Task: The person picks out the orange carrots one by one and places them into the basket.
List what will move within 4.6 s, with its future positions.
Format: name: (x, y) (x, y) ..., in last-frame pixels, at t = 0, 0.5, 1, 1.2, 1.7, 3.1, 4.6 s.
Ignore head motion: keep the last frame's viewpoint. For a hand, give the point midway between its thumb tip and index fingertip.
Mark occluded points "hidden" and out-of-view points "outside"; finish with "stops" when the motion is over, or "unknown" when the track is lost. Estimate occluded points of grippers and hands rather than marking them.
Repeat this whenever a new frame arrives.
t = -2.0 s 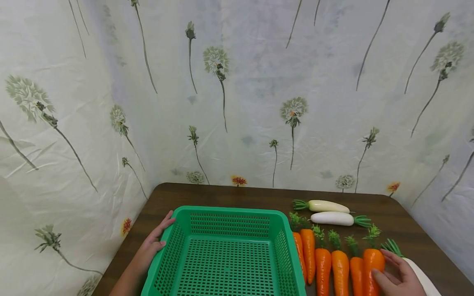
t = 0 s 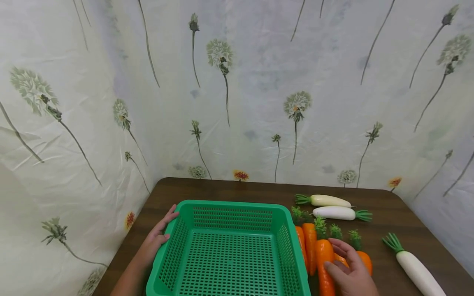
orange carrot: (325, 266) (319, 261) (311, 258) (309, 256) (305, 254) (274, 239) (248, 225)
right hand: (332, 244) (326, 240) (318, 235) (318, 233) (312, 230) (282, 214) (256, 204)

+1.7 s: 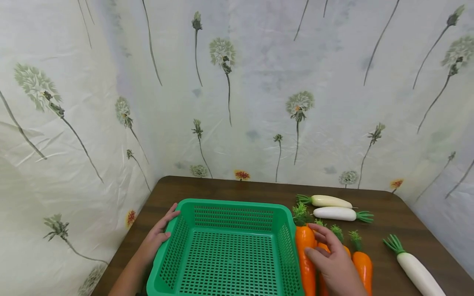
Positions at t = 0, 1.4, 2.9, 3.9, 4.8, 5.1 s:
orange carrot: (306, 255) (275, 239) (249, 225) (220, 228) (199, 233) (193, 240)
right hand: (313, 231) (283, 214) (257, 204) (229, 206) (208, 211) (202, 218)

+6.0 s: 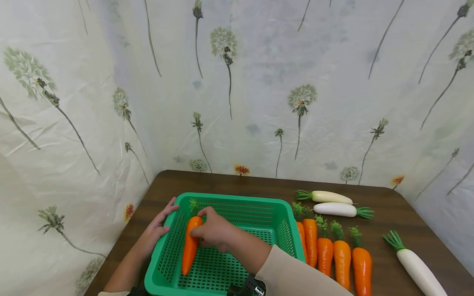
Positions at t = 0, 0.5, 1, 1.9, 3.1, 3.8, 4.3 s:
orange carrot: (191, 243) (188, 256) stops
right hand: (204, 222) (204, 224) (203, 224) (211, 209) (262, 210) (287, 213) (300, 215)

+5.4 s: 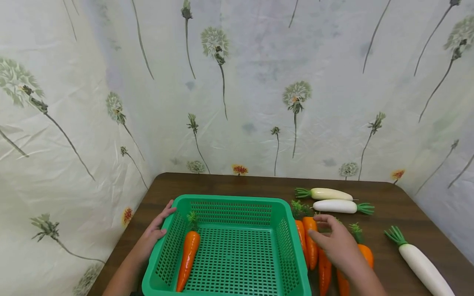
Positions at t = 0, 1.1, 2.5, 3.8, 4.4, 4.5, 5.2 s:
right hand: (315, 220) (333, 229) (360, 237) (361, 246) stops

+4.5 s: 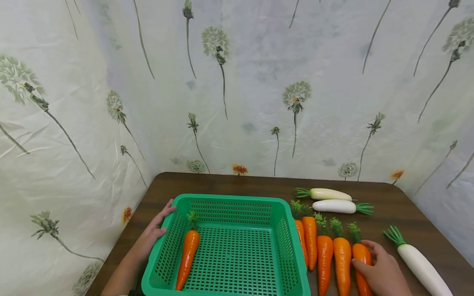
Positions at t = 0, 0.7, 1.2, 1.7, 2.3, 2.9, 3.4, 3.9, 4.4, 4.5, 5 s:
orange carrot: (362, 267) (362, 266) (362, 264) (359, 261) (352, 261) (346, 260) (343, 256) (334, 253) (324, 254) (322, 254) (314, 251)
right hand: (359, 247) (359, 245) (359, 242) (360, 237) (353, 237) (348, 235) (346, 230) (336, 226) (327, 227) (325, 228) (317, 225)

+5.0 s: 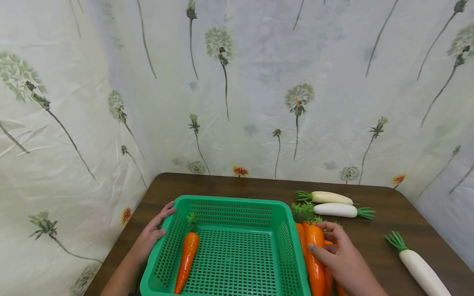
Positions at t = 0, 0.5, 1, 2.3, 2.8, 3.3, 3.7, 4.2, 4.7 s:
orange carrot: (315, 256) (305, 254) (298, 252) (272, 246) (262, 241) (250, 238) (242, 236) (233, 234) (225, 230)
right hand: (319, 229) (307, 227) (299, 223) (275, 217) (265, 212) (252, 210) (244, 208) (236, 208) (229, 207)

